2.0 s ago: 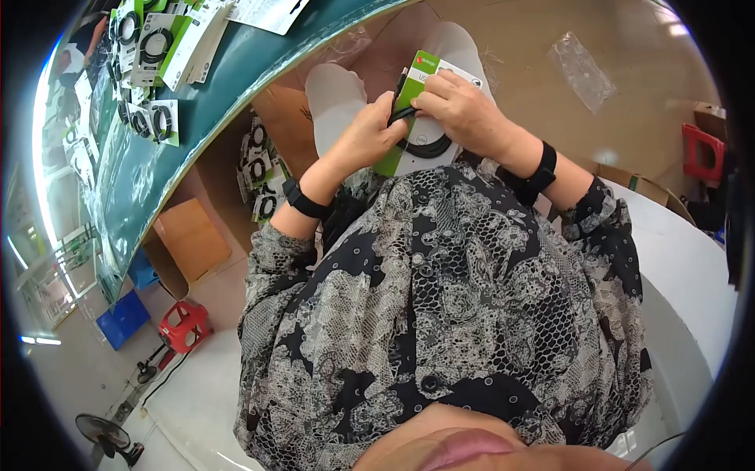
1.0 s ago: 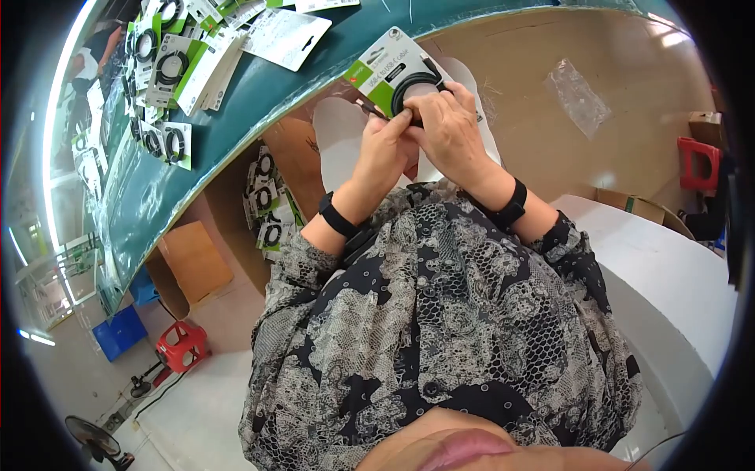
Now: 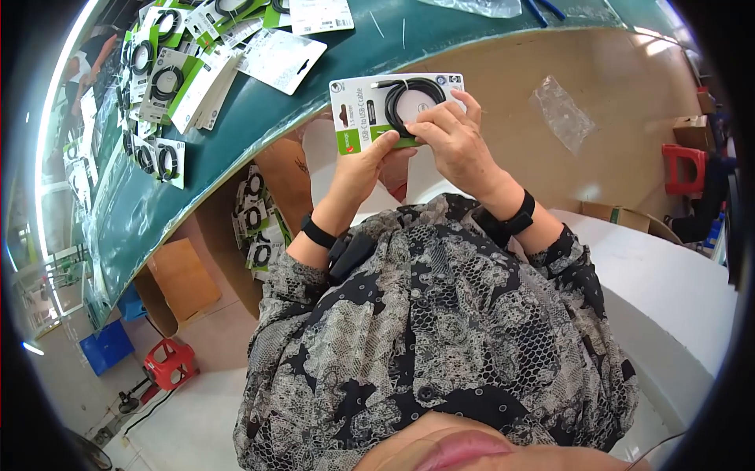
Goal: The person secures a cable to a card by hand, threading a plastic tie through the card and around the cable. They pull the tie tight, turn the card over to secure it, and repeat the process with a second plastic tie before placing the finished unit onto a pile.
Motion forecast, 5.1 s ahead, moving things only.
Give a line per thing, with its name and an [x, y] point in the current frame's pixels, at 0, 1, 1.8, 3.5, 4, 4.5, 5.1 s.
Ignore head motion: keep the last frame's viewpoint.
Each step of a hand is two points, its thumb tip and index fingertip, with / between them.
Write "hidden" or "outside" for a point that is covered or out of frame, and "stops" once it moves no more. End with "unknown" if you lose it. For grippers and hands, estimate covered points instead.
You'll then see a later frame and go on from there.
green and white card with coiled black cable: [399, 112] [381, 105] outside hidden outside stops
white plastic zip tie: hidden hidden outside [382, 17] [388, 19] stops
left hand: [391, 131]/[393, 115] [365, 122]/[368, 107] [289, 35]/[305, 31] unknown
right hand: [430, 134]/[416, 128] outside [439, 1]/outside [408, 24]/[408, 15] [413, 25]/[414, 16] [414, 27]/[415, 17] [414, 31]/[411, 22]

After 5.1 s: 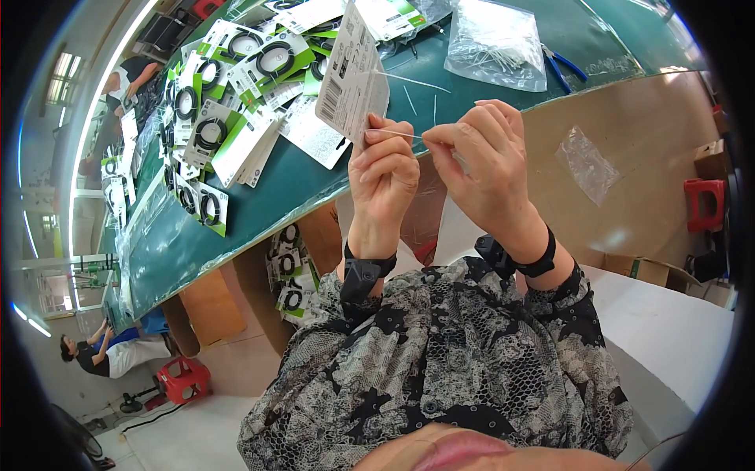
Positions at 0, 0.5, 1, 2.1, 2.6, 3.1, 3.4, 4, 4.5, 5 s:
green and white card with coiled black cable: [353, 73] [359, 80] [317, 118] [313, 124] [408, 92] [388, 103] [419, 131] [428, 178] [431, 194] [418, 190]
white plastic zip tie: [415, 137] [416, 150] [361, 165] [368, 164] [426, 147] [414, 162] [418, 172] hidden hidden hidden
left hand: [364, 121]/[369, 118] [368, 124]/[373, 121] [349, 140]/[348, 140] [346, 143]/[347, 142] [369, 122]/[394, 113] [377, 135]/[382, 118] [397, 158]/[390, 134] [398, 178]/[399, 156] [399, 192]/[396, 174] [397, 192]/[389, 168]
right hand: [440, 141]/[438, 137] [437, 148]/[433, 143] [398, 161]/[385, 154] [397, 172]/[393, 159] [433, 138]/[432, 121] [430, 154]/[420, 153] [425, 168]/[420, 157] [436, 168]/[438, 143] [435, 188]/[435, 165] [438, 190]/[443, 175]

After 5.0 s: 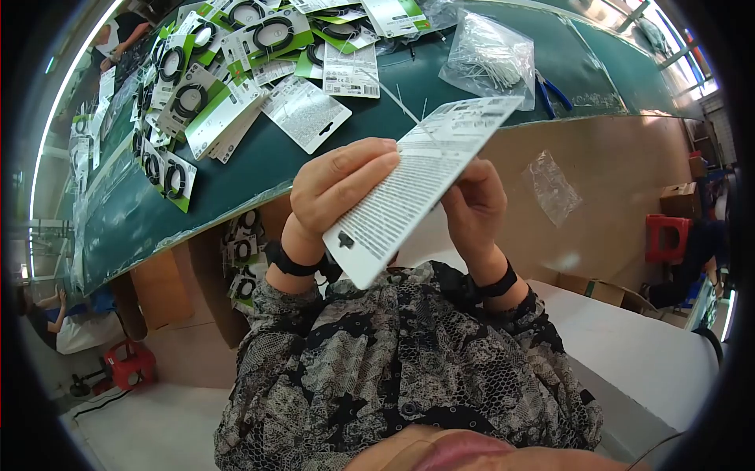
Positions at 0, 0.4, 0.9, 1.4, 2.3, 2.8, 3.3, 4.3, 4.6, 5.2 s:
green and white card with coiled black cable: [419, 183] [375, 110] [374, 121] [385, 132] [392, 118] [402, 126] [389, 130] [379, 139] [394, 145] [406, 128]
white plastic zip tie: hidden [405, 142] [404, 140] [401, 162] [396, 147] [409, 150] [394, 157] [372, 160] [382, 168] [392, 153]
left hand: [395, 182]/[395, 156] [366, 140]/[358, 128] [365, 155]/[376, 145] [371, 160]/[370, 141] [360, 143]/[378, 128] [384, 141]/[379, 120] [388, 134]/[334, 87] [393, 156]/[389, 142] [400, 167]/[395, 150] [405, 175]/[403, 149]
right hand: [433, 186]/[442, 172] [429, 153]/[426, 144] [426, 149]/[423, 141] [414, 145]/[413, 136] [407, 147]/[408, 127] [433, 127]/[462, 95] [425, 140]/[426, 108] [416, 148]/[435, 120] [426, 156]/[435, 135] [425, 155]/[429, 137]

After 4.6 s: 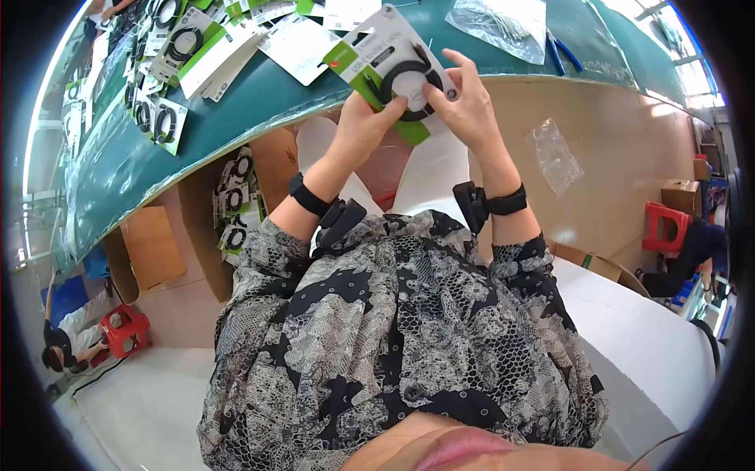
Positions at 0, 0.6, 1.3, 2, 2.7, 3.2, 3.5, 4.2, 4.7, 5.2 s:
green and white card with coiled black cable: [396, 74] [410, 60] [396, 63] [404, 60] [395, 46] [390, 40] [391, 41] [393, 42] [410, 44] [394, 29]
white plastic zip tie: [382, 97] [394, 84] [381, 83] [384, 72] [427, 62] [425, 59] [425, 61] [427, 63] [388, 60] [378, 54]
white plastic zip tie: hidden hidden hidden hidden [439, 79] [419, 76] [419, 80] [409, 77] [431, 84] [429, 80]
left hand: [401, 95]/[397, 79] [407, 106]/[406, 80] [405, 91]/[408, 80] [406, 82]/[414, 72] [388, 66]/[400, 64] [386, 69]/[393, 67] [385, 71]/[393, 67] [384, 72]/[397, 69] [407, 70]/[417, 62] [409, 67]/[404, 51]
right hand: [430, 87]/[440, 68] [429, 88]/[433, 72] [431, 79]/[432, 58] [490, 26]/[489, 22] [459, 86]/[458, 78] [434, 83]/[434, 72] [429, 83]/[429, 73] [428, 83]/[427, 74] [452, 79]/[456, 60] [445, 93]/[438, 90]

